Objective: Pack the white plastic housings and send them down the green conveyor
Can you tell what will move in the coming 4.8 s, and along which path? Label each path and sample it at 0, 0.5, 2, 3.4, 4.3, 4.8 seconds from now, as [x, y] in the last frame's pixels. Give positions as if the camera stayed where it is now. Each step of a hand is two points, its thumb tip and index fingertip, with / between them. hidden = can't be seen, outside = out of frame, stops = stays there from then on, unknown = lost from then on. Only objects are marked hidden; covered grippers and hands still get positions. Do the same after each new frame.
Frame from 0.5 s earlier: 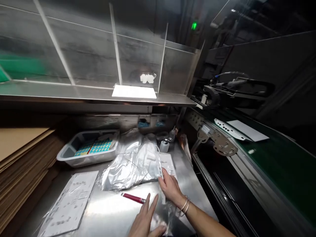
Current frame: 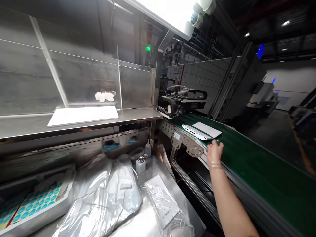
white plastic housing: [196, 132] [177, 146] [107, 235] [131, 225] outside outside
left hand: [142, 201]/[143, 195] outside/[97, 228] outside outside outside outside
right hand: [212, 141]/[211, 136] [188, 138]/[185, 137] [185, 188]/[184, 180] [116, 216]/[103, 230] outside [115, 230]/[124, 236]

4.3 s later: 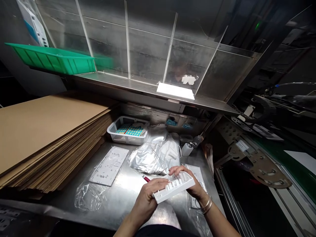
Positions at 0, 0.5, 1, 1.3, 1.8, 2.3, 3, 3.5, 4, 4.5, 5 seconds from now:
white plastic housing: [174, 187] [161, 183] [163, 181] [163, 182] [159, 186] [158, 185] [111, 193] [119, 192] [125, 180] [127, 161] [117, 169]
clear plastic bag: hidden hidden hidden hidden hidden hidden [144, 158] [143, 161] [146, 163] [148, 164] [147, 157]
left hand: [165, 190]/[172, 182] [154, 169]/[162, 172] [150, 170]/[160, 173] [148, 171]/[151, 175] [144, 176]/[147, 176] [147, 185]/[151, 173] [110, 202]/[111, 195] [113, 199]/[120, 193] [123, 182]/[123, 179] [116, 170]/[128, 161] [109, 181]/[122, 165]
right hand: [175, 186]/[176, 177] [173, 168]/[176, 176] [172, 170]/[176, 176] [172, 170]/[169, 174] [168, 173]/[164, 174] [167, 172]/[163, 174] [144, 168]/[144, 166] [143, 165]/[145, 164] [148, 148]/[147, 153] [142, 161]/[144, 162] [158, 142]/[158, 145]

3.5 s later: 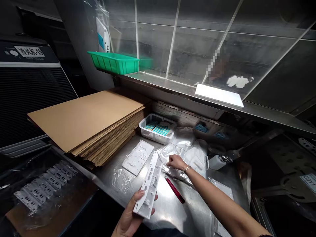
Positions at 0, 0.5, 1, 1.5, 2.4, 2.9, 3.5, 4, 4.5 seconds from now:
white plastic housing: [149, 184] [154, 174] [159, 157] [152, 164] [156, 184] [143, 163] [146, 157] stops
clear plastic bag: [170, 161] [174, 164] [178, 167] [177, 159] [162, 179] [139, 189] [140, 171] stops
left hand: [144, 189]/[148, 185] [152, 176]/[150, 172] [148, 163]/[158, 157] [145, 173]/[155, 161] [151, 175]/[160, 172] [139, 162]/[146, 159] unknown
right hand: [168, 164]/[170, 164] [176, 150]/[175, 154] [170, 161]/[172, 162] [190, 146]/[188, 149] [159, 174]/[152, 174] outside [272, 232]/[261, 214] unknown

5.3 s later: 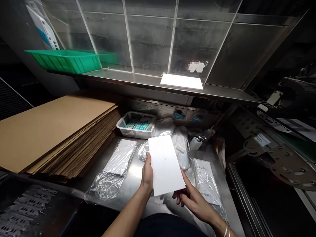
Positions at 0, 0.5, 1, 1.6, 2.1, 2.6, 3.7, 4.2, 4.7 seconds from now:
white plastic housing: [165, 165] [163, 164] [184, 163] [181, 171] [176, 171] [178, 168] [181, 168] [163, 169] [155, 158]
small white wiping cloth: hidden hidden hidden hidden hidden hidden hidden [181, 152] [195, 138]
left hand: [150, 153]/[163, 154] [151, 153]/[162, 153] [190, 187]/[173, 157] [176, 166]/[178, 164] [161, 155]/[164, 162] [161, 161]/[164, 162] [164, 165]/[166, 163] [155, 184]/[149, 167] [149, 176]/[145, 163]
right hand: [180, 195]/[180, 168] [180, 188]/[179, 166] [188, 170]/[180, 166] [186, 175]/[182, 170] [187, 163]/[183, 162] [180, 171]/[174, 169] [177, 174]/[172, 169] [178, 153]/[176, 156] [196, 138]/[195, 136]

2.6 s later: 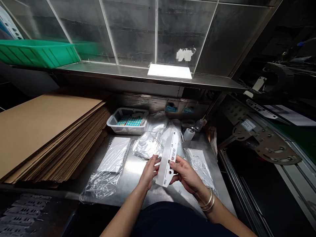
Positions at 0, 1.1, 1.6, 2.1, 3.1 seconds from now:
white plastic housing: [167, 159] [167, 161] [151, 164] [147, 158] [148, 164]
small white wiping cloth: hidden hidden [173, 144] [187, 129] [161, 141]
left hand: [154, 155]/[158, 155] [157, 158]/[160, 156] [149, 177]/[143, 162] [142, 170]/[138, 158] [139, 186]/[135, 163]
right hand: [172, 162]/[167, 160] [169, 165]/[165, 161] [171, 145]/[170, 148] [188, 129]/[187, 127] [160, 144]/[157, 143]

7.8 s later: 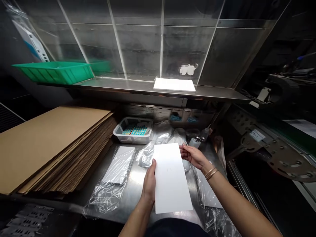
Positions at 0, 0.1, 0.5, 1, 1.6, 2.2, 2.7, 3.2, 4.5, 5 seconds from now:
white plastic housing: [171, 178] [170, 175] [168, 171] [168, 168] [177, 176] [170, 171] [169, 176] [171, 173] [126, 193] [127, 194]
right hand: [182, 145]/[177, 148] [183, 152]/[178, 153] [183, 168]/[180, 168] [180, 166]/[173, 171] [181, 177]/[177, 168] [183, 166]/[176, 167] [180, 169]/[177, 168] [173, 179]/[170, 177] [151, 166]/[152, 167] [148, 164]/[150, 164]

